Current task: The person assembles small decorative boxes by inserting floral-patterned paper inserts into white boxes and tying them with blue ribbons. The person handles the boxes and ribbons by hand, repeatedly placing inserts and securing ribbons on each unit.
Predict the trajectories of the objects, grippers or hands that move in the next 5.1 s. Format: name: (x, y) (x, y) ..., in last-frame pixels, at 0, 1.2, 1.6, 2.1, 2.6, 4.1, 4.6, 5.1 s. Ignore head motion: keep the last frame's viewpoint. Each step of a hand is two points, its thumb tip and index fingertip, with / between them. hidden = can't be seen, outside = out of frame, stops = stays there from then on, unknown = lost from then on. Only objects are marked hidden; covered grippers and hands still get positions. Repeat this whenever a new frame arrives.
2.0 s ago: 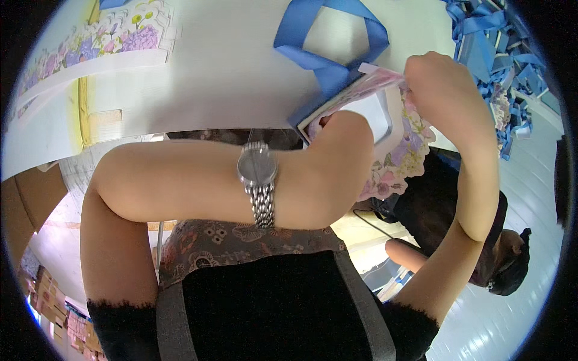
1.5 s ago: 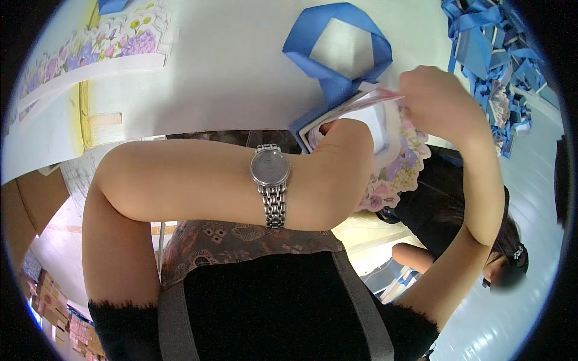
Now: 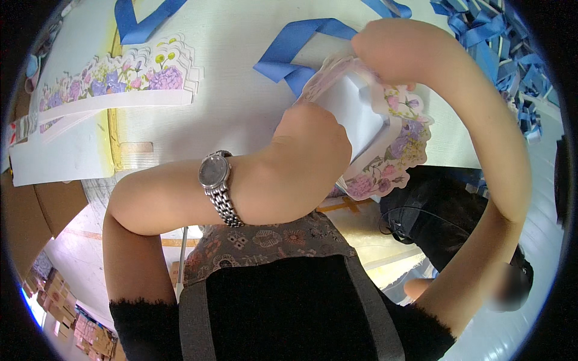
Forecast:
blue and white box with ribbon: (348, 122) (350, 123) (357, 114) (358, 100) (353, 110) (354, 113) (369, 124) (364, 121)
floral paper insert: (402, 135) (394, 139) (404, 135) (404, 135) (400, 136) (406, 120) (413, 133) (406, 129)
left hand: (302, 161)/(303, 163) (322, 167)/(318, 168) (365, 191)/(352, 164) (357, 132)/(370, 107) (348, 116)/(367, 95) (366, 136)/(370, 113) (333, 140)/(345, 153) (322, 155)/(334, 153)
right hand: (385, 67)/(381, 63) (411, 102)/(420, 99) (419, 97)/(419, 78) (406, 91)/(407, 90) (418, 101)/(421, 112) (387, 179)/(388, 172) (398, 174)/(398, 169) (384, 180)/(391, 178)

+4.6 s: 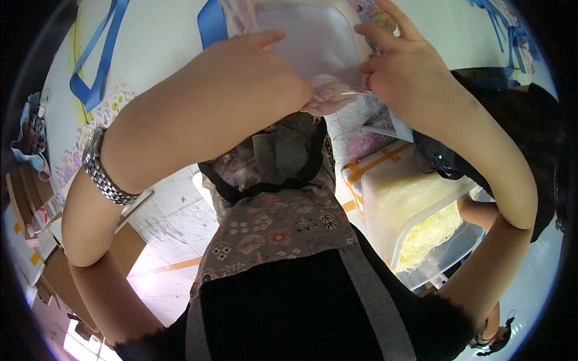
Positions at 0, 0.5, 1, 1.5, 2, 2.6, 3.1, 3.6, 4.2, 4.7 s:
blue and white box with ribbon: (307, 50) (299, 50) (296, 54) (305, 56) (292, 47) (302, 55) (293, 56) (313, 64) (308, 71) (313, 57)
floral paper insert: (368, 32) (359, 32) (359, 35) (369, 49) (340, 41) (355, 50) (340, 46) (369, 63) (365, 27) (367, 52)
left hand: (265, 86)/(293, 93) (272, 108)/(290, 99) (268, 122)/(275, 117) (286, 129)/(284, 131) (295, 131)/(296, 134) (308, 136)/(310, 139) (304, 136)/(306, 139) (293, 99)/outside (263, 30)/(250, 3) (285, 39)/outside
right hand: (386, 92)/(386, 86) (368, 105)/(379, 100) (372, 100)/(354, 92) (359, 5)/outside outside outside (284, 10)/outside (277, 11)/outside (242, 28)/(231, 42) outside

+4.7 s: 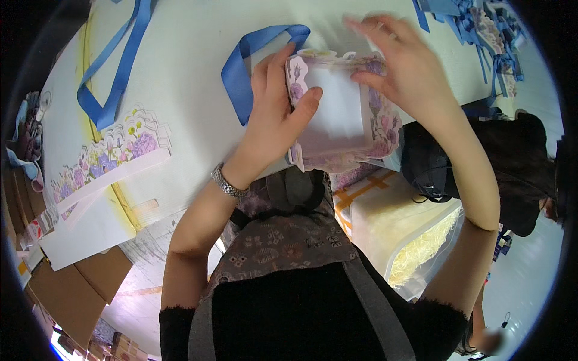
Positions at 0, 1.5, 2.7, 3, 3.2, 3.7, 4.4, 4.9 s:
blue and white box with ribbon: (336, 113) (151, 53) (76, 47) stops
floral paper insert: (381, 113) (138, 47) (61, 47) stops
blue and white box with ribbon: hidden hidden (240, 110) (294, 68) (285, 77) (269, 76) (287, 74) (287, 74)
left hand: (315, 94)/(290, 49) (112, 63)/(105, 48) (237, 161)/(211, 120) (233, 140)/(220, 121) (218, 127)/(208, 125) (164, 117)/(152, 107) (158, 169)/(142, 150) (132, 199)/(126, 199)
right hand: (363, 51)/(361, 32) (253, 4)/outside (287, 95)/(261, 85) (389, 5)/outside (392, 4)/outside (383, 42)/(384, 58) (318, 104)/(324, 86) (180, 161)/(176, 156)

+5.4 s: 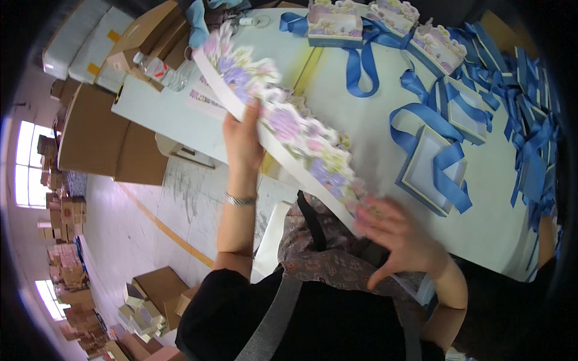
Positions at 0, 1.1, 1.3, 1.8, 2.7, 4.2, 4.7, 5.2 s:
floral paper insert: (280, 131) (422, 128) (435, 109) (413, 133) (422, 88) (382, 207) (418, 253) (427, 259)
left hand: (256, 99)/(257, 90) (381, 35)/(359, 57) (408, 76)/(419, 37) (385, 61)/(373, 65) (400, 66)/(376, 73) (387, 147)/(394, 124) (423, 158)/(429, 147) (434, 172)/(418, 158)
right hand: (367, 262)/(362, 221) (421, 148)/(426, 135) (425, 137)/(429, 126) (419, 141)/(422, 109) (424, 118)/(423, 111) (456, 235)/(452, 221) (523, 201)/(531, 189) (429, 332)/(415, 302)

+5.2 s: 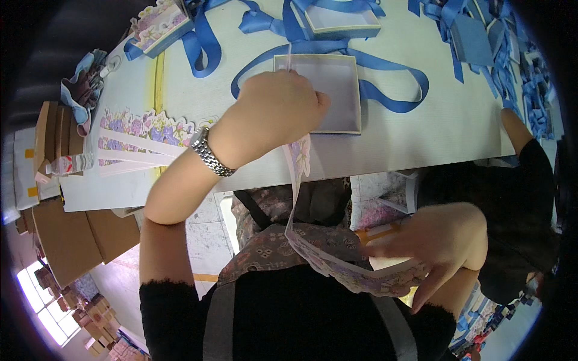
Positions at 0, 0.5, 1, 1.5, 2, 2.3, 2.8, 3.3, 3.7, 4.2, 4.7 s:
blue and white box with ribbon: (325, 94) (325, 94) (325, 94) (325, 94) (320, 120) (309, 116) (311, 125) (326, 124) (331, 126) (340, 120) (343, 133)
floral paper insert: (303, 236) (363, 165) (363, 118) (336, 116) (354, 147) (361, 118) (370, 119) (368, 117) (373, 113) (388, 152) (381, 158)
left hand: (310, 102)/(287, 98) (299, 98)/(280, 95) (296, 93)/(298, 71) (288, 132)/(281, 124) (287, 155)/(282, 146) (320, 174)/(326, 165) (335, 183)/(338, 182) (346, 187)/(353, 176) (352, 178)/(365, 149) (335, 169)/(353, 125) (315, 114)/(309, 72)
right hand: (398, 288)/(366, 258) (412, 63)/(395, 44) (399, 38)/(398, 14) (372, 84)/(364, 37) (361, 142)/(351, 127) (365, 142)/(355, 131) (368, 87)/(368, 66) (388, 105)/(386, 92) (366, 90)/(371, 75) (334, 86)/(322, 69) (334, 85)/(323, 64)

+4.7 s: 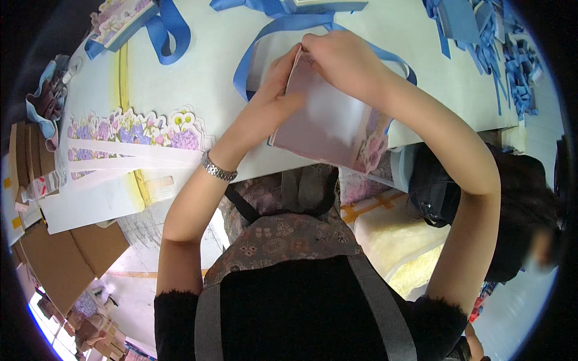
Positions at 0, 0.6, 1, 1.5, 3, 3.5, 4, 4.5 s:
blue and white box with ribbon: (330, 113) (335, 106) (276, 88) outside stops
floral paper insert: (372, 137) (346, 129) (280, 73) outside stops
floral paper insert: (135, 137) (135, 137) (135, 137) (135, 137) (134, 135) (84, 137) (103, 116) (188, 125)
left hand: (301, 94)/(289, 48) (301, 98)/(283, 62) (214, 69)/(210, 43) (181, 46)/(156, 17) (130, 178)/(118, 172) (118, 165)/(75, 151) unknown
right hand: (318, 62)/(305, 39) (360, 97)/(355, 70) (304, 93)/(321, 26) outside (171, 138)/(172, 118) (137, 145)/(117, 105) (141, 124)/(118, 85) (171, 126)/(154, 92)

